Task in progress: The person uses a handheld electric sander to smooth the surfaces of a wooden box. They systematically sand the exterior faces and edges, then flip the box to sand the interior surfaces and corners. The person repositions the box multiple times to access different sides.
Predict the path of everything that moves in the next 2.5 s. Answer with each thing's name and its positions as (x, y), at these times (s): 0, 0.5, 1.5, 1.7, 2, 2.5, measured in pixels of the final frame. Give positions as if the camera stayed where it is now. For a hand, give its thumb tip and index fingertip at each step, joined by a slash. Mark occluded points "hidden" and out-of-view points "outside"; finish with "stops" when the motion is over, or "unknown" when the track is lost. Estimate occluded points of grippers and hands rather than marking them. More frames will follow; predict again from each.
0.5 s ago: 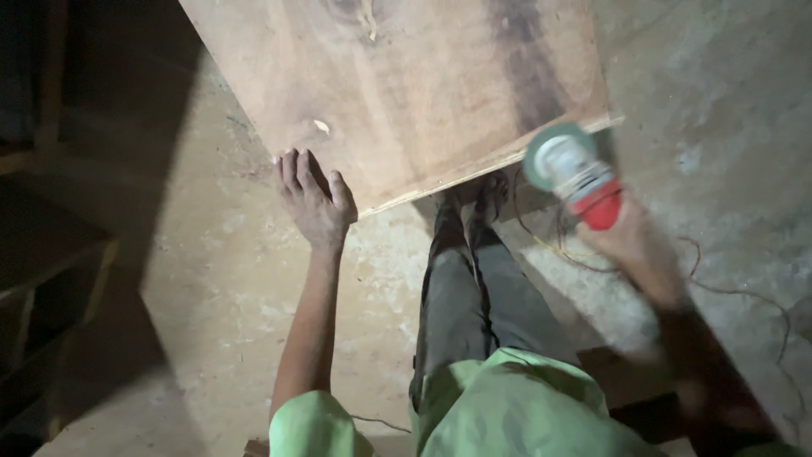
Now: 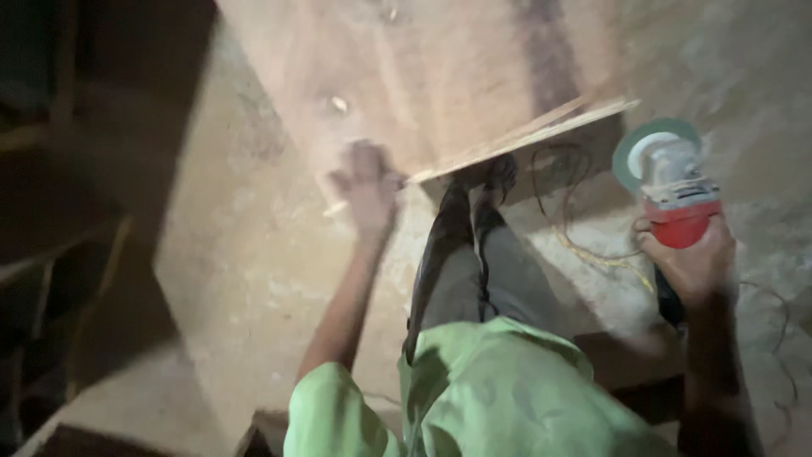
red and black electric sander: (678, 213) (677, 212) (751, 173) (808, 161) outside outside
left hand: (403, 178)/(383, 147) (472, 215)/(474, 170) (623, 295)/(636, 234) (646, 286)/(672, 224) (721, 316)/(755, 245) (780, 335)/(768, 264)
right hand: (637, 233)/(672, 210) (632, 235)/(684, 212) (711, 193)/(738, 156) (782, 186)/(805, 142) outside outside

